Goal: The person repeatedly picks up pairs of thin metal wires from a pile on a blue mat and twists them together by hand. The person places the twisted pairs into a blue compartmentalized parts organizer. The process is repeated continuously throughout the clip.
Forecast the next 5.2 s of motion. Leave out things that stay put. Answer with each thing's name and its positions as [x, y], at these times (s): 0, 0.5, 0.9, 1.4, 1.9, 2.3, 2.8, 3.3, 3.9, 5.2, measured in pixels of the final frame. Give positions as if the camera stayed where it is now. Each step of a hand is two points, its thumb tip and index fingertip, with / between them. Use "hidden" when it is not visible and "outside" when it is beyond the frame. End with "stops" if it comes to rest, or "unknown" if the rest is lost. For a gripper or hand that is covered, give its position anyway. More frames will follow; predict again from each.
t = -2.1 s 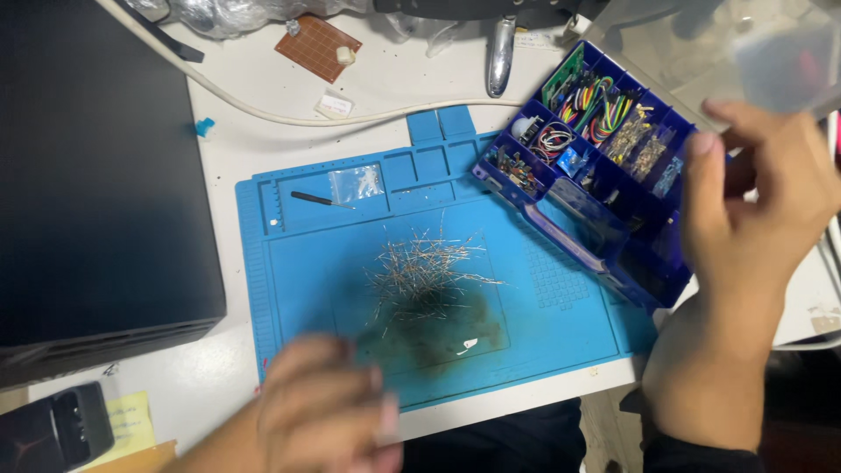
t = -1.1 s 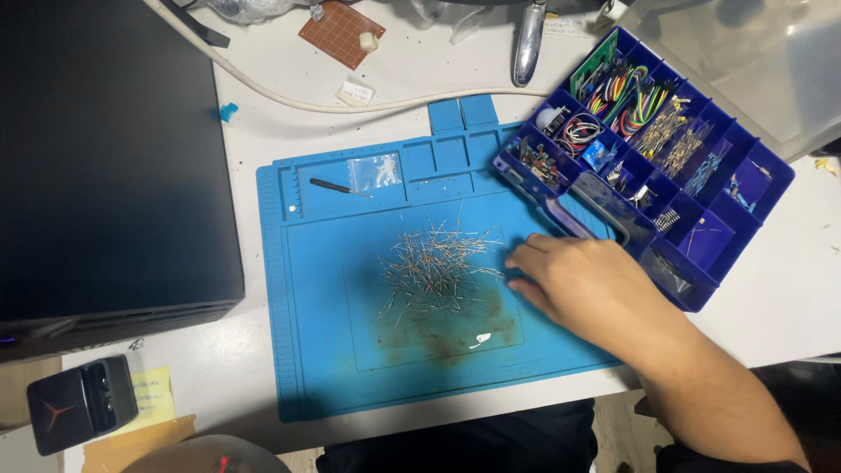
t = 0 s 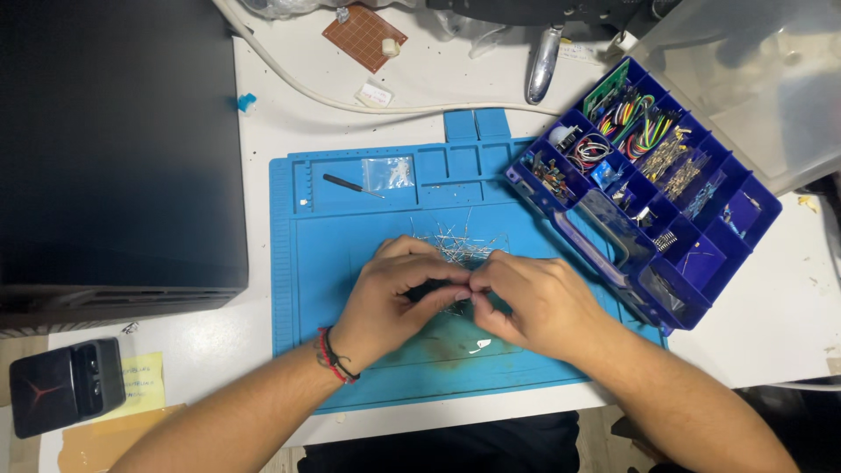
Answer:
left hand: [465, 291]/[469, 275] [466, 289]/[467, 280] [469, 301]/[470, 294] [471, 307]/[472, 299] [462, 295]/[463, 290] [460, 289]/[465, 286] [462, 294]/[466, 288] [464, 298]/[468, 288] [458, 288]/[464, 285] [456, 289]/[461, 286]

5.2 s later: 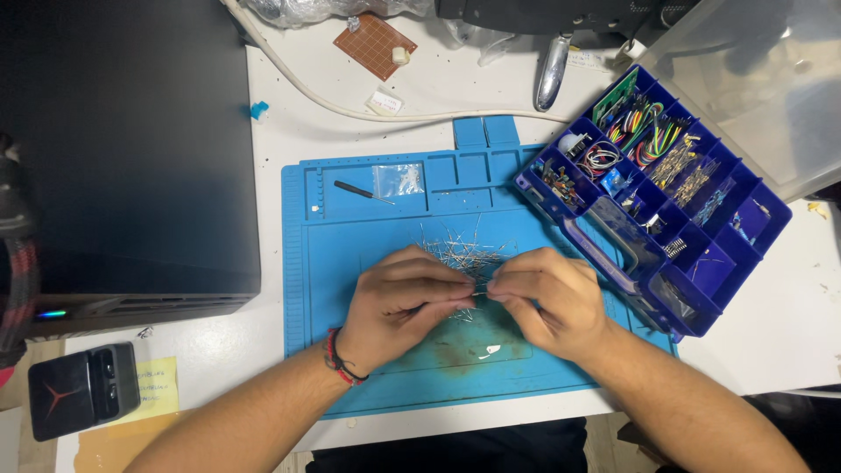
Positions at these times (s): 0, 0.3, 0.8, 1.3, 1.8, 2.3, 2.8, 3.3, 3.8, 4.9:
thin metal wire piece: [480, 293] [503, 286] [718, 168] hidden hidden hidden hidden hidden hidden hidden
left hand: [468, 296]/[473, 293] [466, 297]/[468, 292] [459, 290]/[463, 292] [451, 285]/[460, 293] [406, 279]/[429, 306] [419, 266]/[434, 304] [463, 285]/[466, 281] [468, 295]/[475, 292] [472, 303]/[481, 298] [472, 304]/[480, 297]
right hand: [495, 285]/[489, 290] [537, 274]/[518, 282] [760, 159]/[758, 154] [826, 131]/outside [496, 313]/[498, 289] [470, 309]/[475, 298] [471, 296]/[482, 293] [478, 293]/[487, 295] [487, 305]/[492, 305] [487, 302]/[489, 297]

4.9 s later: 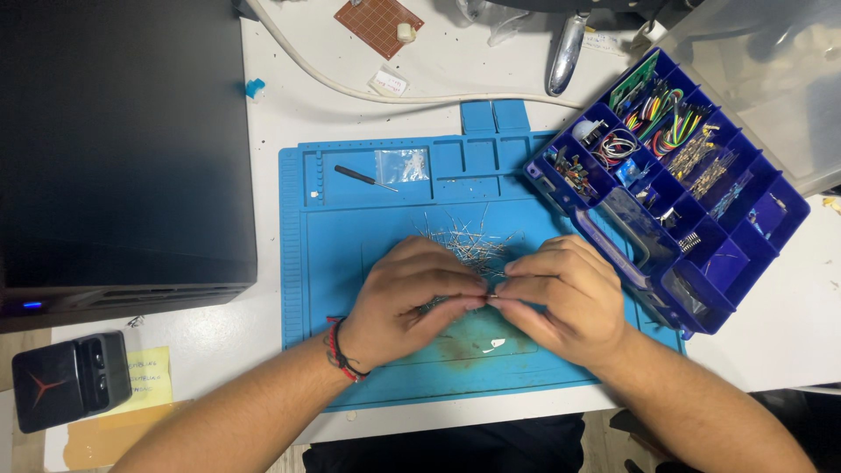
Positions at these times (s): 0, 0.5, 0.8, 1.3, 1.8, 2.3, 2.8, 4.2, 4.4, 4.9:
thin metal wire piece: [488, 297] [490, 298] [492, 303] [492, 293] [495, 301] [497, 311] [506, 309] hidden hidden hidden
left hand: [480, 298]/[489, 291] [476, 299]/[487, 297] [481, 306]/[489, 301] [481, 300]/[485, 287] [481, 301]/[482, 301] [484, 307]/[485, 308] [487, 323]/[486, 301] [450, 289]/[460, 302] [434, 272]/[452, 291] [424, 260]/[447, 288]
right hand: [496, 296]/[497, 290] [494, 298]/[496, 290] [494, 305]/[498, 298] [503, 291]/[504, 288] [500, 297]/[505, 296] [499, 315]/[509, 309] [536, 321]/[539, 312] outside [706, 325]/[707, 342] [434, 331]/[446, 315]

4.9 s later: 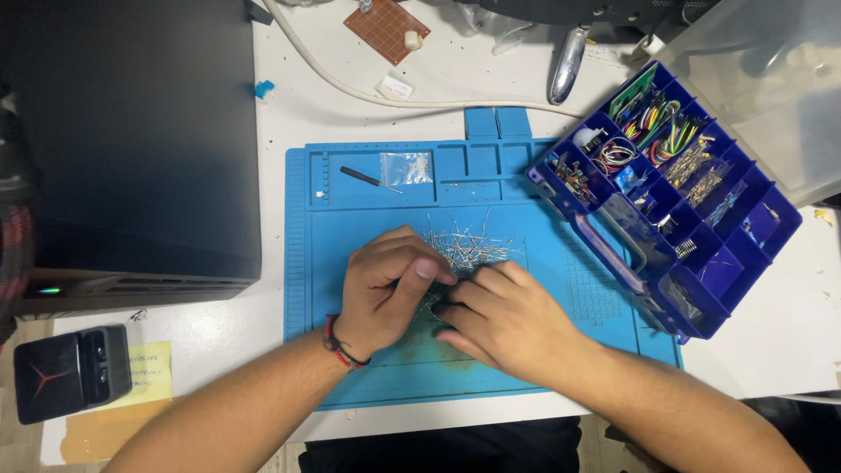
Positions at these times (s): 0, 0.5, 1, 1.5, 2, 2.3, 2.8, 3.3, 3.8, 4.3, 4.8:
left hand: [432, 257]/[453, 285] [433, 254]/[454, 278] [478, 276]/[479, 254] [477, 275]/[482, 272] [475, 281]/[483, 281] [474, 285]/[481, 287] [480, 285]/[489, 279] [479, 285]/[488, 275] [479, 279]/[480, 279] [479, 282]/[479, 284] [479, 284]/[477, 286]
right hand: [439, 329]/[450, 315] [438, 313]/[458, 305] [485, 270]/[488, 271] [483, 275]/[487, 271] [487, 276]/[493, 274] [485, 286]/[488, 284] [485, 282]/[490, 280] [488, 277]/[498, 277] [485, 279]/[502, 278] [482, 289]/[492, 281] [485, 288]/[495, 280]

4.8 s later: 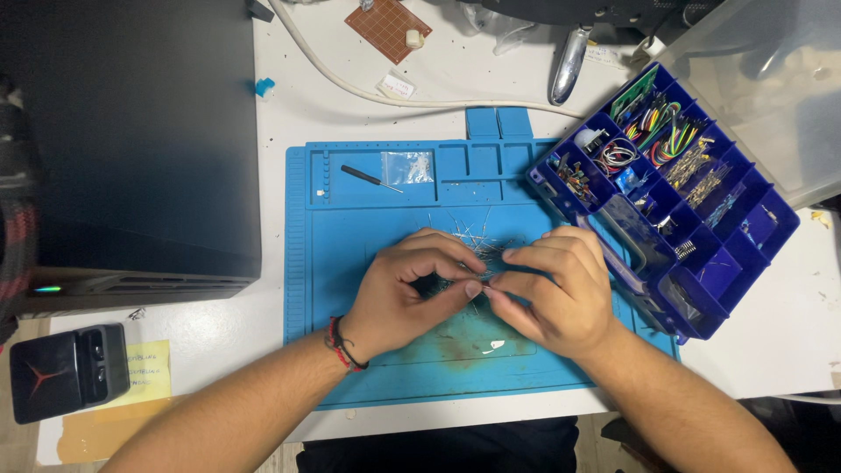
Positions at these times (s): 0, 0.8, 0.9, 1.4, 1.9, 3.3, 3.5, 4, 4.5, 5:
thin metal wire piece: [484, 284] [491, 287] [499, 284] [755, 179] hidden hidden hidden hidden hidden hidden
left hand: [480, 284]/[478, 287] [484, 290]/[484, 288] [481, 288]/[483, 283] [471, 269]/[473, 269] [469, 269]/[472, 271] [413, 224]/[436, 252] [418, 230]/[436, 265] [419, 241]/[422, 294] [425, 236]/[433, 279] [484, 298]/[479, 254]
right hand: [485, 289]/[496, 280] [506, 286]/[502, 282] [524, 287]/[516, 282] [840, 164]/[817, 164] [791, 151]/outside [450, 289]/[456, 280] [454, 291]/[457, 279] [450, 295]/[452, 278] [461, 303]/[465, 283] [478, 282]/[474, 280]

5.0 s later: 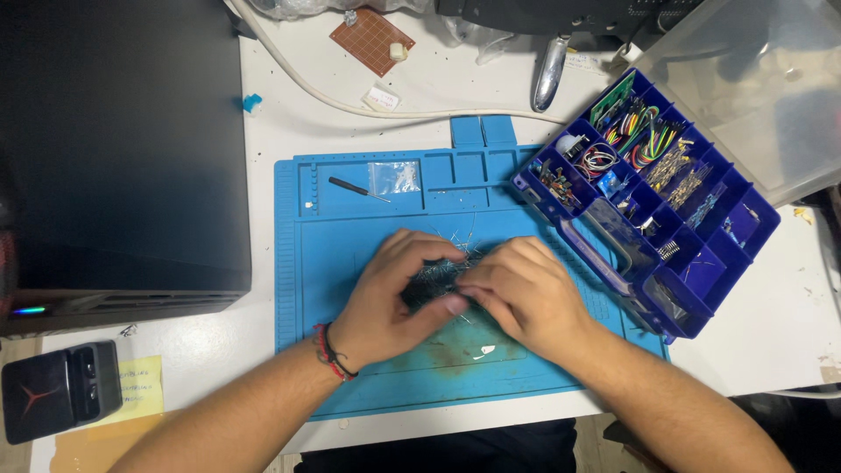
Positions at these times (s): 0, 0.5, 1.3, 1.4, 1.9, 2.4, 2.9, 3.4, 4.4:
thin metal wire piece: [456, 289] [470, 276] [483, 261] [483, 265] [471, 276] stops
left hand: [468, 302]/[462, 258] [462, 281]/[470, 270] [457, 276]/[462, 250] [466, 284]/[467, 256] [462, 280]/[467, 275] stops
right hand: [464, 286]/[461, 285] [475, 275]/[479, 271] [490, 259]/[489, 261] [487, 262]/[486, 263] [477, 275]/[481, 273] [473, 278]/[477, 278] [478, 274]/[484, 272] [474, 278]/[479, 276] [474, 283]/[476, 281]

